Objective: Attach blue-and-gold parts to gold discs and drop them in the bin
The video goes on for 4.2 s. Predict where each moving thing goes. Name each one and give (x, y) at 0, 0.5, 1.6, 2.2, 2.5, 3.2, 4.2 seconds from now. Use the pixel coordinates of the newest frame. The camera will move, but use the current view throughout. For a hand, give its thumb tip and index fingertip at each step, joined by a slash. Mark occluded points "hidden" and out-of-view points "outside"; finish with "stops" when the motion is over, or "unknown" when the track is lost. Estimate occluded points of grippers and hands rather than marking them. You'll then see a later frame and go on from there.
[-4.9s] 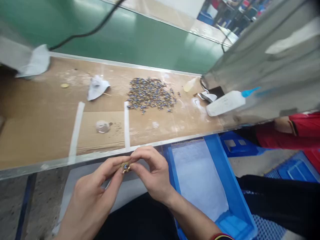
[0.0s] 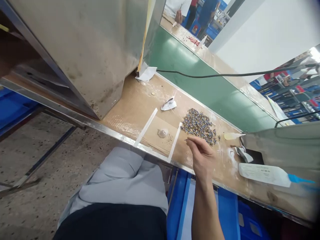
gold disc: hidden (110, 153) (134, 156) (137, 155) (145, 150) (150, 152) (152, 152)
small blue-and-gold part: (186, 139) (167, 132) (168, 130) (167, 130) (168, 140) (155, 152) (153, 154)
right hand: (190, 141)/(189, 140) (172, 132)/(168, 130) (173, 132)/(168, 130) (172, 132)/(168, 128) (173, 141)/(171, 139) (160, 154)/(158, 152) (161, 159)/(155, 156)

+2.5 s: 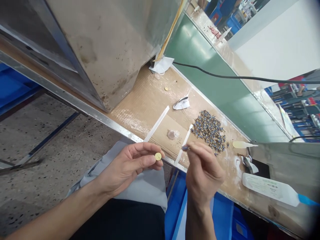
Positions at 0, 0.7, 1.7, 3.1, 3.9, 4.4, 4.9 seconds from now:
gold disc: (158, 157) (165, 160) (167, 160) (170, 161) hidden hidden hidden
small blue-and-gold part: (185, 148) (171, 161) (168, 162) (170, 167) hidden hidden hidden
left hand: (159, 158)/(161, 152) (167, 157)/(169, 156) (171, 157)/(172, 160) (170, 164)/(172, 157) unknown
right hand: (191, 149)/(190, 148) (175, 162)/(175, 163) (175, 168)/(172, 167) (178, 167)/(178, 162) (190, 184)/(193, 185) (198, 181)/(196, 183) (193, 178)/(192, 180)

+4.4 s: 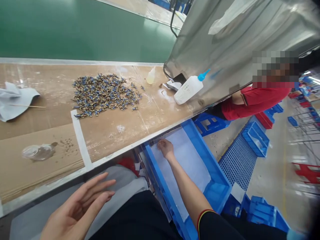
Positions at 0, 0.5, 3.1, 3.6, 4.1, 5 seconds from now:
right hand: (157, 139)/(158, 141) (155, 140)/(156, 142) (93, 130)/(85, 135) (86, 138)/(90, 139) (89, 142)/(97, 136) (14, 168)/(3, 170)

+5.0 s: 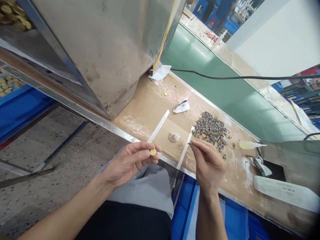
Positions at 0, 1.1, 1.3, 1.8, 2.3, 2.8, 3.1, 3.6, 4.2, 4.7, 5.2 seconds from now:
gold disc: (153, 153) (152, 152) (153, 152) (156, 153) (164, 157) (164, 158) (165, 159) (167, 160) (170, 164) (173, 163) (182, 170)
small blue-and-gold part: (190, 143) (180, 136) (181, 136) (183, 137) (171, 156) (169, 159) (169, 160) (168, 162) (170, 167) (174, 171) (183, 176)
left hand: (152, 153)/(154, 149) (152, 153)/(153, 150) (153, 153)/(156, 149) (157, 154)/(159, 149) (165, 156)/(166, 152) (165, 156)/(166, 154) (165, 157)/(167, 156) (170, 164)/(171, 159) (168, 165)/(174, 166) (171, 167)/(176, 164) (180, 172)/(182, 160)
right hand: (194, 146)/(192, 144) (186, 137)/(181, 135) (187, 137)/(182, 135) (189, 138)/(185, 136) (176, 159)/(175, 158) (175, 160)/(172, 159) (175, 161)/(172, 160) (172, 172)/(171, 170) (170, 178)/(169, 177) (181, 169)/(180, 164) (184, 173)/(185, 172)

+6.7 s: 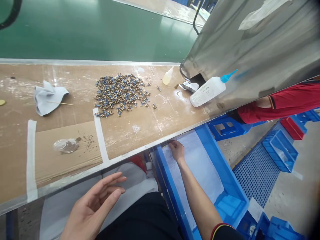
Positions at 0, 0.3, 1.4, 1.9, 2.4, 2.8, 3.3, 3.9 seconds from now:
small blue-and-gold part: hidden hidden hidden hidden hidden hidden (47, 163) (27, 167)
left hand: (120, 188)/(119, 175) (109, 190)/(112, 178) unknown

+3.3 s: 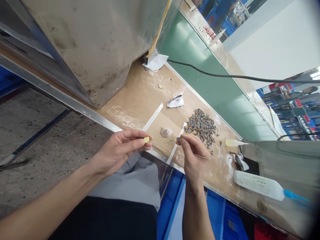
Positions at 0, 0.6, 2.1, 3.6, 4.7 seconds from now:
gold disc: (146, 139) (146, 139) (164, 151) (168, 158) hidden
small blue-and-gold part: (178, 139) (171, 133) (169, 152) (168, 161) hidden
left hand: (146, 141)/(147, 136) (147, 141)/(148, 136) (166, 151)/(166, 148) (170, 160)/(174, 159) (186, 183)/(179, 170)
right hand: (183, 140)/(182, 139) (178, 135)/(171, 133) (174, 155)/(173, 153) (166, 172)/(166, 174) (196, 187)/(197, 186)

